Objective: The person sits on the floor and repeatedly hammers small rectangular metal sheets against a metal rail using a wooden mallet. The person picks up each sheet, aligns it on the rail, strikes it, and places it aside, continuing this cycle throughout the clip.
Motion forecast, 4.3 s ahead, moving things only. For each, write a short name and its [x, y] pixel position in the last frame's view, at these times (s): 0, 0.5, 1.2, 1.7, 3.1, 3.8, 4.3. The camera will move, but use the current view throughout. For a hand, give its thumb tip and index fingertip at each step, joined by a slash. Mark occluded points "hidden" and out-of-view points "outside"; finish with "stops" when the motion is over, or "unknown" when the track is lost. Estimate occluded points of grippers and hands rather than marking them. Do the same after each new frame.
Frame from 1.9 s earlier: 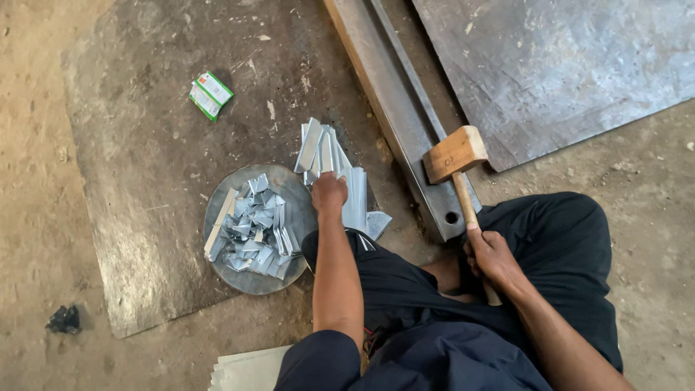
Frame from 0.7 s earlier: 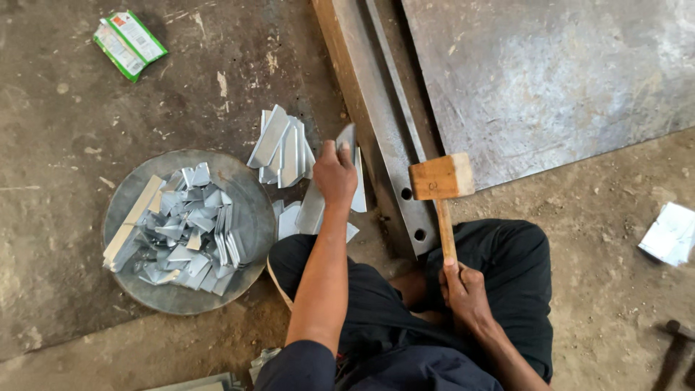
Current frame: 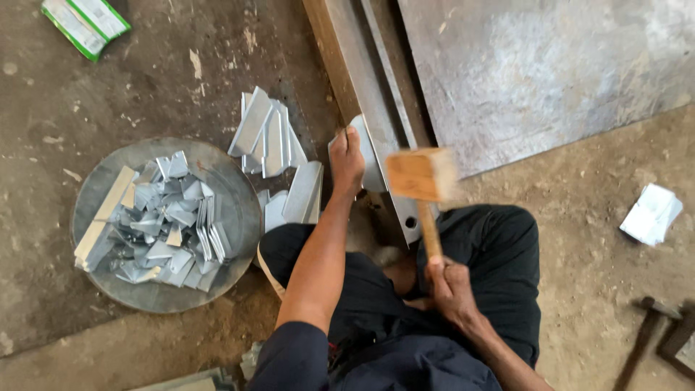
wooden mallet: [424, 200] [432, 194] [401, 137] [387, 132] [426, 196] [427, 188] [437, 192]
small metal sheet: [367, 155] [368, 155] [368, 156] [367, 163] [365, 156] [259, 119] [250, 132]
left hand: [351, 129]/[356, 140] [350, 131]/[356, 139] [349, 125]/[353, 128] [350, 126]/[356, 137] [350, 129]/[354, 140] [282, 128]/[258, 107] [310, 174]/[297, 161]
right hand: [433, 257]/[432, 283] [430, 248]/[430, 274] [414, 200]/[416, 227] [410, 193]/[415, 216] [433, 257]/[434, 282] [435, 239]/[430, 268] [445, 242]/[439, 272]

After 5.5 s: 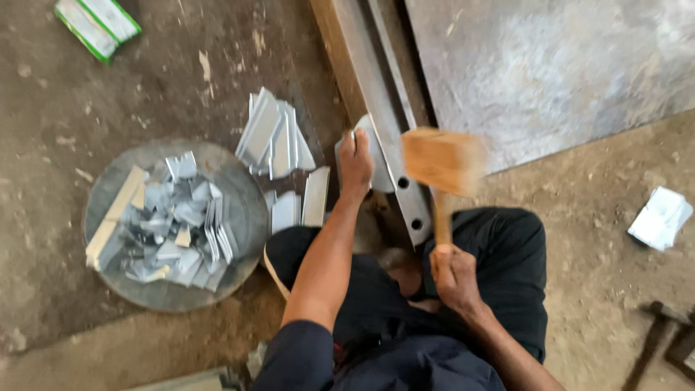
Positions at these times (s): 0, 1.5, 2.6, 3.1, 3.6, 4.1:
wooden mallet: [441, 190] [425, 141] [458, 210] [434, 188] [448, 185] [449, 185]
small metal sheet: [376, 154] [376, 154] [373, 153] [265, 124] [257, 118] [257, 118]
small metal sheet: [340, 160] [340, 160] [340, 160] [340, 160] [340, 160] [351, 142]
left hand: [361, 131]/[367, 140] [361, 126]/[365, 137] [362, 131]/[366, 138] [306, 124]/[291, 102] [375, 168]/[338, 141] [375, 148]/[381, 132]
right hand: [439, 246]/[438, 271] [430, 203]/[431, 227] [450, 262]/[446, 280] [442, 240]/[440, 269] [451, 234]/[445, 246] [447, 233]/[446, 247]

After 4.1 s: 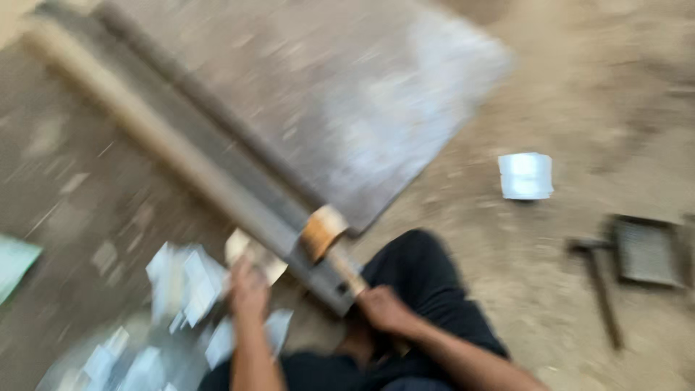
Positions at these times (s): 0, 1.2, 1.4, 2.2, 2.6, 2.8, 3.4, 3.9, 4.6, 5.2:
wooden mallet: [332, 252] [286, 240] [270, 237] [249, 227] [281, 230] [276, 232] [322, 264] [316, 254] [322, 252] [322, 251]
small metal sheet: [257, 256] [271, 245] [270, 247] [275, 248] [271, 245] [271, 245] [273, 247] [186, 257] [164, 284] [164, 284]
small metal sheet: [235, 317] [235, 317] [235, 317] [235, 317] [235, 317] [235, 317] [235, 317] [235, 317] [235, 313] [247, 270]
left hand: [251, 260]/[249, 244] [233, 243]/[248, 248] [233, 244]/[248, 246] [236, 241]/[249, 246] [233, 243]/[246, 248] [232, 244]/[246, 248] [235, 245]/[249, 253] [189, 264]/[168, 260] [231, 303]/[212, 297] [219, 259]/[220, 263]
right hand: [352, 293]/[361, 304] [317, 288]/[327, 311] [307, 280]/[318, 302] [288, 263]/[307, 280] [299, 275]/[315, 290] [309, 279]/[325, 297] [336, 308]/[348, 329] [345, 292]/[359, 317] [351, 289]/[366, 317] [352, 288]/[365, 315]

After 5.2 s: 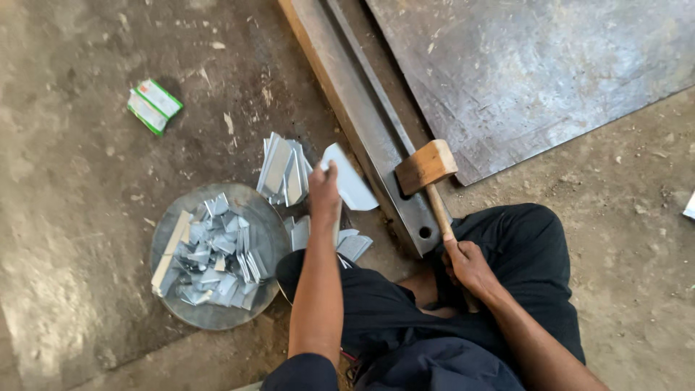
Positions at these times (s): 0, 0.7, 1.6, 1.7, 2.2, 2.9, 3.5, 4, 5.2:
wooden mallet: [430, 188] [411, 207] [383, 149] [396, 146] [388, 139] [409, 195] [425, 189] [428, 192] [420, 210]
small metal sheet: [350, 179] [371, 170] [371, 169] [371, 168] [371, 170] [371, 171] [370, 171] [272, 163] [266, 164]
small metal sheet: hidden [329, 213] [329, 213] [329, 213] [329, 213] [329, 213] [329, 213] [329, 213] [369, 169]
left hand: [332, 159]/[330, 163] [350, 152]/[352, 167] [349, 151]/[354, 161] [349, 148]/[351, 162] [348, 150]/[352, 160] [348, 152]/[352, 166] [347, 152]/[353, 163] [303, 170]/[276, 154] [346, 154]/[354, 162]
right hand: [448, 236]/[450, 266] [428, 254]/[432, 280] [403, 206]/[412, 231] [403, 201]/[410, 225] [405, 199]/[412, 219] [423, 242]/[430, 264] [442, 248]/[445, 273] [443, 241]/[444, 269] [427, 257]/[432, 281]

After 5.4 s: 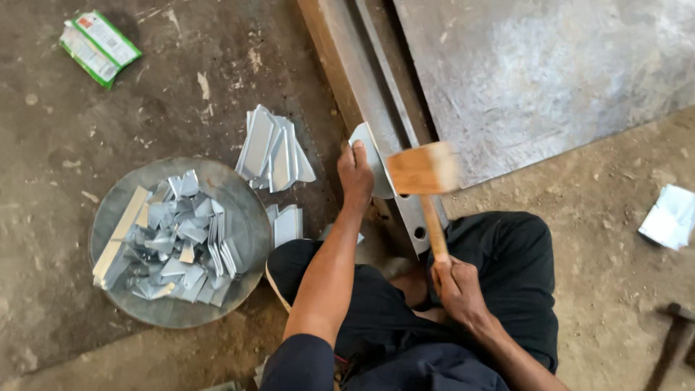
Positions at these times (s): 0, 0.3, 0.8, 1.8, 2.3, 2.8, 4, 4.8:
wooden mallet: [425, 194] [419, 174] [406, 139] [403, 164] [421, 198] [438, 220] [447, 204] [453, 207]
small metal sheet: [372, 161] [373, 160] [373, 158] [372, 161] [373, 162] [371, 161] [263, 152] [263, 152]
left hand: [358, 145]/[363, 149] [359, 143]/[364, 153] [358, 140]/[361, 142] [358, 141]/[364, 149] [358, 144]/[365, 148] [360, 145]/[364, 157] [355, 263]/[354, 221] [362, 201]/[346, 185]
right hand: [440, 258]/[439, 283] [431, 231]/[432, 257] [422, 202]/[424, 226] [431, 222]/[436, 241] [443, 253]/[447, 273] [449, 267]/[452, 290] [455, 254]/[452, 285] [460, 256]/[458, 286]

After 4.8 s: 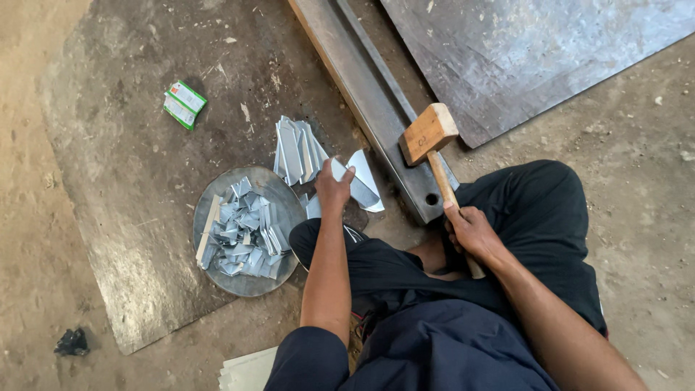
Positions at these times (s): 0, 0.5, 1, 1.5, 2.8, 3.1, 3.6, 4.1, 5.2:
wooden mallet: [432, 155] [430, 152] [405, 158] [413, 159] [376, 108] [390, 126] [418, 151] [426, 165] [426, 153]
small metal sheet: [354, 185] [365, 151] [369, 142] [365, 139] [371, 137] [367, 138] [367, 137] [370, 138] [286, 144]
left hand: [354, 168]/[337, 156] [351, 138]/[355, 134] [346, 126]/[357, 139] [344, 125]/[354, 136] [349, 120]/[360, 133] [346, 120]/[356, 133] [345, 123]/[356, 132] [347, 127]/[357, 135] [358, 174]/[338, 157]
right hand: [447, 201]/[453, 233] [446, 199]/[451, 230] [426, 212]/[431, 236] [416, 211]/[423, 234] [389, 158]/[399, 182] [394, 175]/[405, 199] [417, 202]/[422, 225] [429, 217]/[434, 241] [442, 201]/[444, 231]

